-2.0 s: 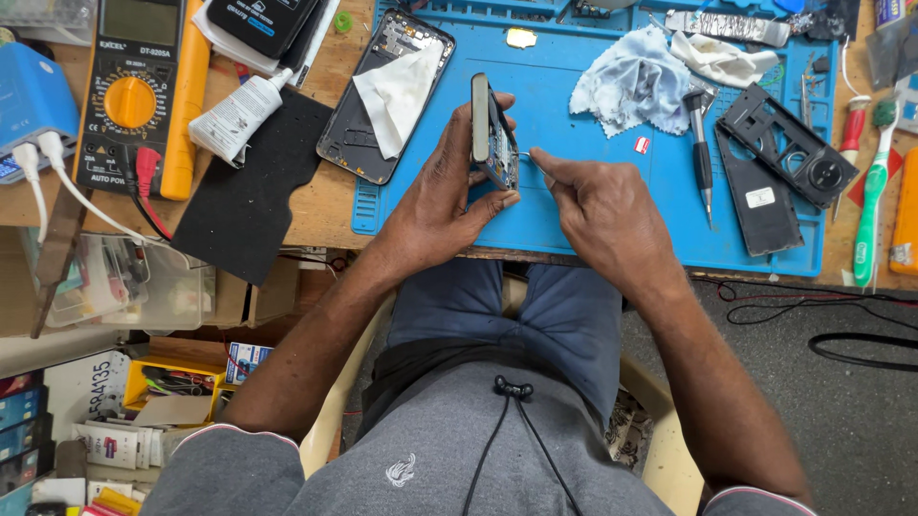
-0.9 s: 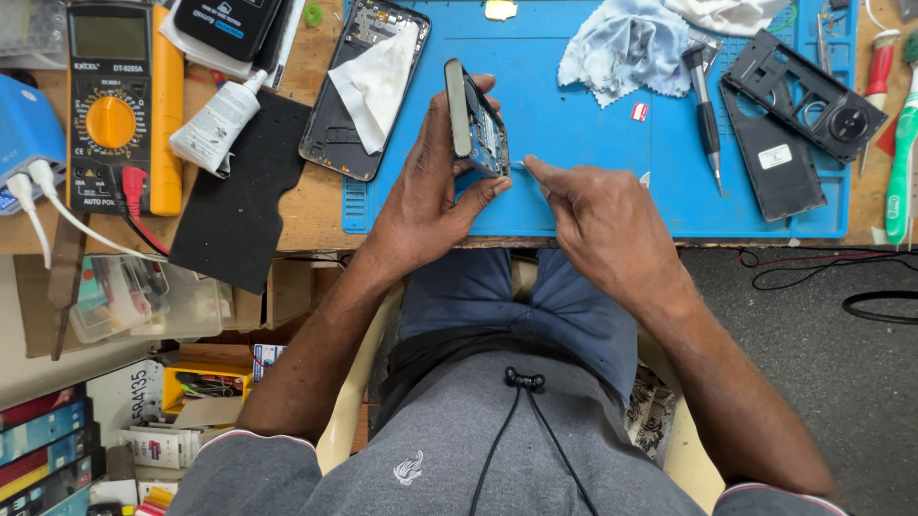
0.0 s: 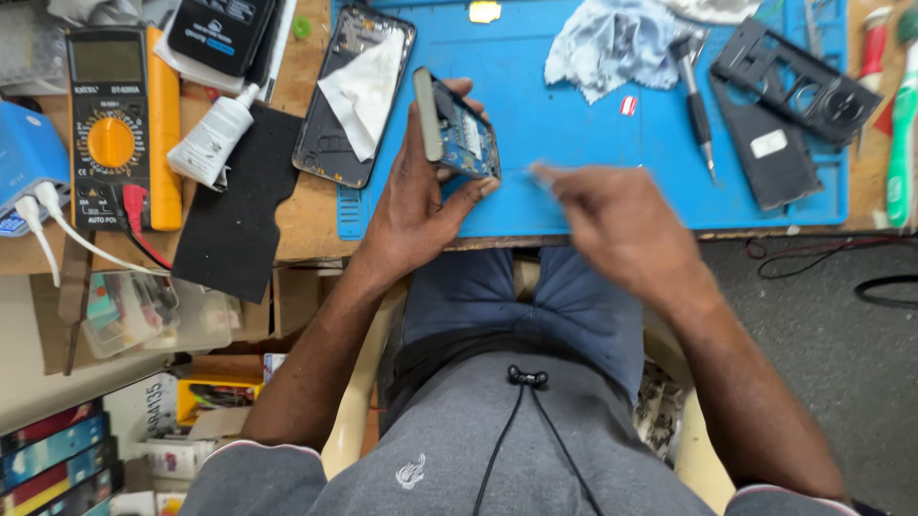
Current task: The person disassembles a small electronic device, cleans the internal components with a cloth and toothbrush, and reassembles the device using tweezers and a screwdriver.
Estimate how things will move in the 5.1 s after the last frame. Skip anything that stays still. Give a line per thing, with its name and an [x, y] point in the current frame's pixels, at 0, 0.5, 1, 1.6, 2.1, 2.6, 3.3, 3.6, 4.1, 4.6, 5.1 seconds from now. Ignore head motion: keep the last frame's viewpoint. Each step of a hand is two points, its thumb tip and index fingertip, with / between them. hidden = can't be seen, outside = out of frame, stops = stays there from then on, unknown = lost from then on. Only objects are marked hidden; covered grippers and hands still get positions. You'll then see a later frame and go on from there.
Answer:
small keypad phone body: [458, 128] [427, 134] [462, 129] [466, 137] [470, 132] [465, 145] [467, 149] [472, 146] [452, 126] [485, 119] [487, 142]
green and white toothbrush: [904, 136] outside [767, 127] [545, 196] [539, 180] [543, 190] [592, 230] [551, 187] [600, 156] [539, 247] [529, 249]
metal tweezers: [534, 176] [617, 148] stops
left hand: [491, 186]/[447, 96] [486, 178]/[453, 79] [500, 186]/[462, 100] [510, 188]/[480, 113] [514, 186]/[482, 107] [513, 196]/[479, 119] [514, 195]/[499, 140] [516, 194]/[495, 126] [497, 185]/[457, 87] [467, 130]/[454, 38] [481, 149]/[483, 74]
right hand: [567, 187]/[541, 158] outside unknown

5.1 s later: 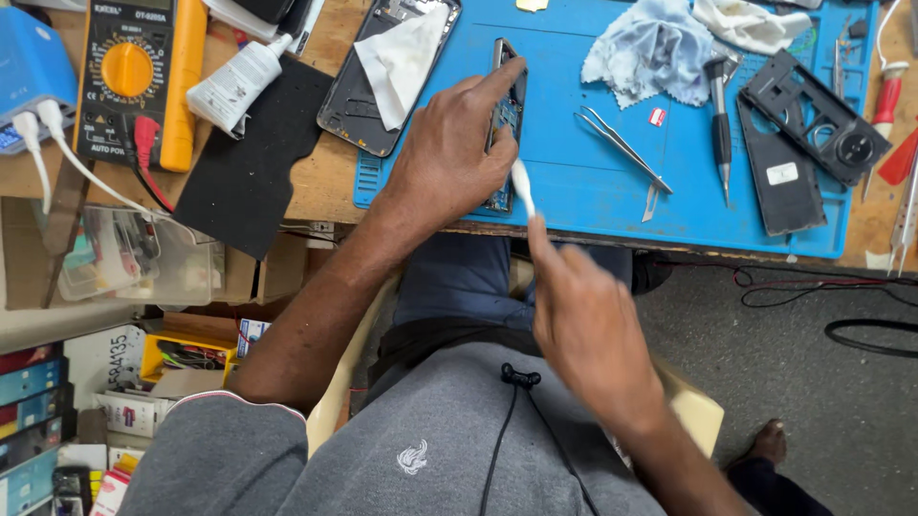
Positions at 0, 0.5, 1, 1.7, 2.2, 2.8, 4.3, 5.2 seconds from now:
small keypad phone body: [505, 126] [506, 123] [505, 130] [507, 116] [510, 125] [517, 147] [512, 154] [663, 238]
green and white toothbrush: [539, 236] [531, 264] [544, 213] [544, 240] [690, 213] [669, 191] [672, 199] [713, 83]
left hand: [498, 133]/[511, 56] [503, 131]/[511, 53] [504, 128]/[514, 50] [500, 125]/[511, 46] [510, 107]/[525, 78] [512, 175]/[530, 139] [495, 191]/[527, 169] [648, 280]/[710, 202]
right hand: [545, 282]/[536, 216] [536, 290]/[530, 222] [544, 264]/[547, 199] [546, 296]/[535, 240] [684, 252]/[694, 183] [674, 218]/[671, 169] [717, 225]/[655, 183] [693, 267]/[677, 209]

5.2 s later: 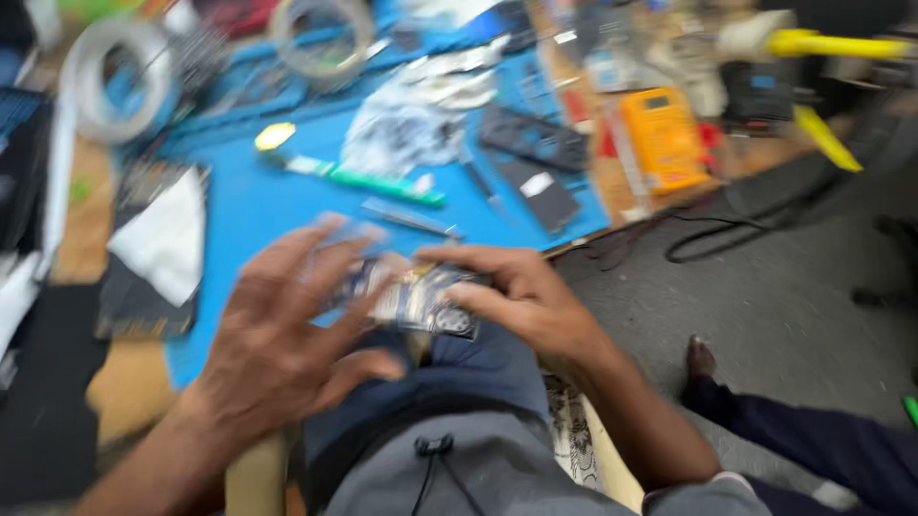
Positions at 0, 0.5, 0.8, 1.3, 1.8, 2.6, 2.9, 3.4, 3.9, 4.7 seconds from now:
small keypad phone body: [409, 294] [315, 185] [318, 171] [321, 163] [338, 191] [361, 220] [375, 223] [393, 201] [372, 177] [364, 113]
black phone inner frame with speaker: [534, 139] [523, 126] [535, 102] [555, 110] [494, 129] [390, 208] [394, 216] [405, 196] [384, 172] [375, 109]
left hand: [399, 340]/[401, 262] [302, 221]/[308, 172] [260, 183]/[310, 143] [288, 179]/[309, 132] [282, 182]/[343, 153] [235, 197]/[370, 154] [301, 203]/[389, 184] [384, 219]/[396, 184] [358, 139]/[353, 109] [364, 206]/[360, 191]
right hand: [457, 300]/[428, 259] [546, 168]/[549, 103] [551, 163]/[557, 112] [607, 158]/[540, 118] [498, 209]/[488, 115] [442, 194]/[359, 191] [437, 198]/[382, 194] [416, 162]/[404, 124] [408, 162]/[415, 131] [385, 197]/[380, 175]

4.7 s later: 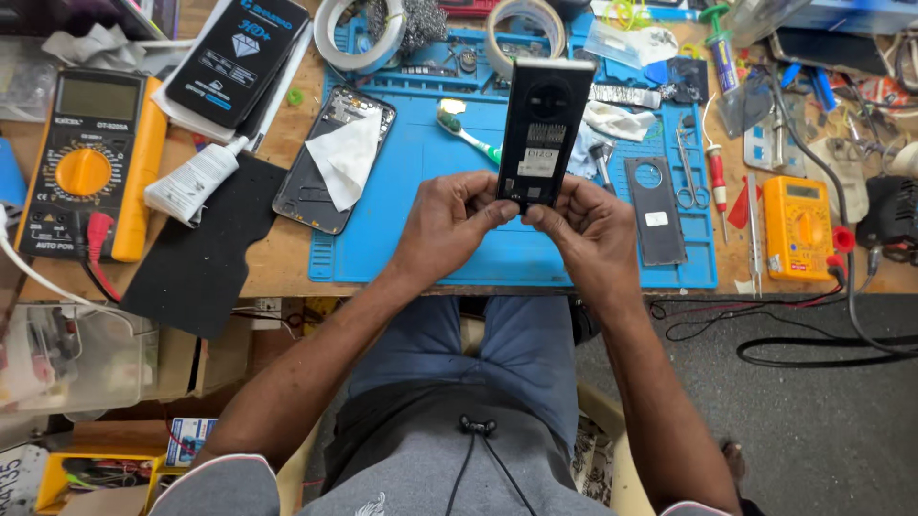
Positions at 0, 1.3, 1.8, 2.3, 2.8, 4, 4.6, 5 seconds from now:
small keypad phone body: [542, 135] [398, 186] [428, 197] [426, 197] [424, 208] stops
black phone inner frame with speaker: [542, 135] [398, 186] [428, 197] [426, 197] [424, 208] stops
red and white SIM card: [555, 195] [555, 195] [555, 195] [555, 195] [555, 195] [521, 231] [534, 229] [536, 230]
left hand: [511, 212]/[509, 198] [347, 140]/[412, 124] [450, 168]/[461, 141] [367, 144]/[448, 136] [393, 154]/[434, 136] [355, 162]/[403, 146] stops
right hand: [533, 210]/[534, 190] [686, 221]/[688, 202] [563, 199]/[563, 184] [561, 194]/[572, 185] [470, 253]/[463, 241] [532, 234]/[530, 221] [541, 228]/[546, 224] [538, 231]/[546, 228]

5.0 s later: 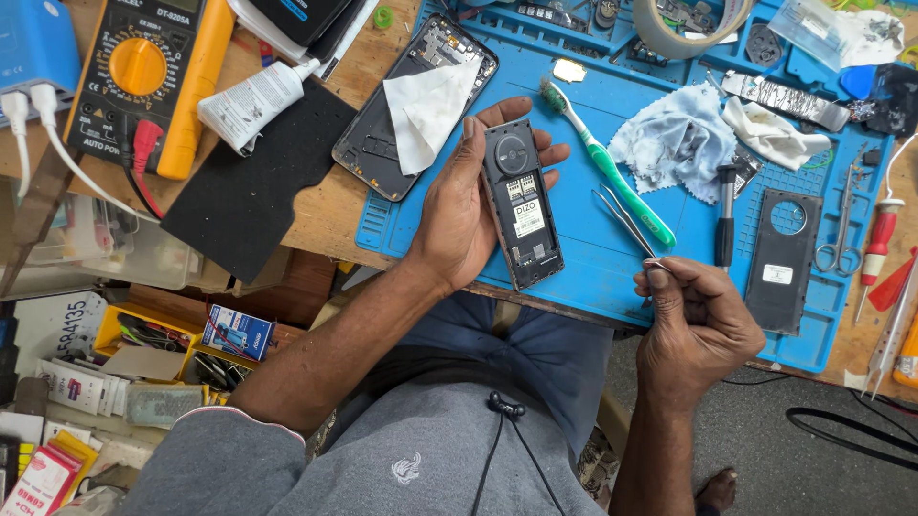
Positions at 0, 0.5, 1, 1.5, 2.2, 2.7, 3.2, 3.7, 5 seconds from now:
red and white SIM card: [651, 262] [650, 263] [647, 263] [641, 265] [572, 207] [510, 204] [491, 213] [490, 212] [497, 208]
right hand: [654, 266]/[666, 266] [652, 268]/[665, 264] [649, 269]/[663, 260] [644, 269]/[657, 262] [570, 218]/[580, 194] [521, 205]/[521, 195] [510, 220]/[499, 204] [504, 218]/[498, 205] [513, 218]/[498, 210]

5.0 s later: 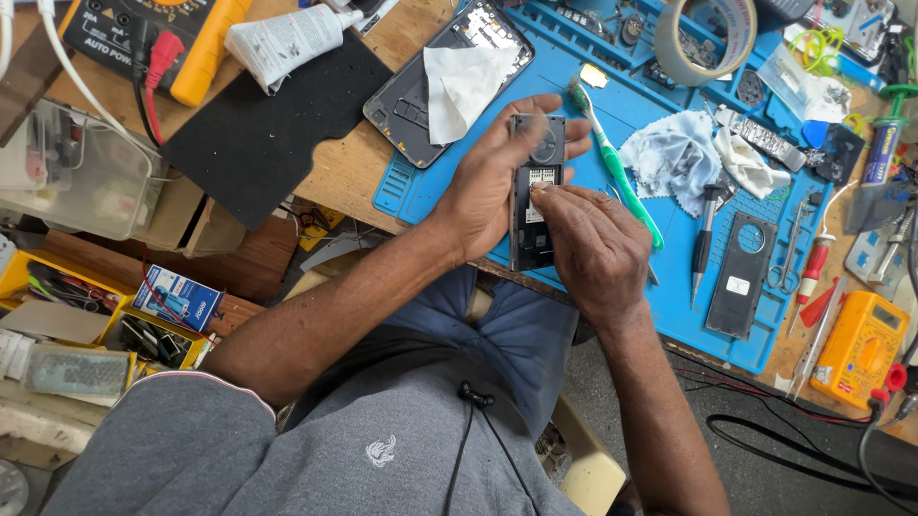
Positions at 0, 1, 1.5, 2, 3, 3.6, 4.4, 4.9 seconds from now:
small keypad phone body: [538, 192] [567, 190] [562, 187] [558, 187] [565, 186] [566, 190] [545, 178] [547, 183]
black phone inner frame with speaker: [538, 192] [567, 190] [562, 187] [558, 187] [565, 186] [566, 190] [545, 178] [547, 183]
red and white SIM card: [541, 191] [566, 238] [559, 234] [560, 235] [562, 231] [564, 239] [602, 208] [597, 213]
left hand: [527, 117]/[558, 102] [561, 170]/[571, 140] [554, 184]/[574, 138] [548, 181]/[561, 134] [556, 178]/[566, 108] [556, 181]/[561, 106] [532, 172]/[534, 88] [538, 174]/[539, 88]
right hand: [549, 204]/[543, 193] [580, 179]/[576, 167] [584, 188]/[587, 157] [550, 268]/[561, 232] [566, 240]/[568, 221] [564, 241]/[581, 224] [617, 210]/[619, 195] [598, 235]/[604, 201]

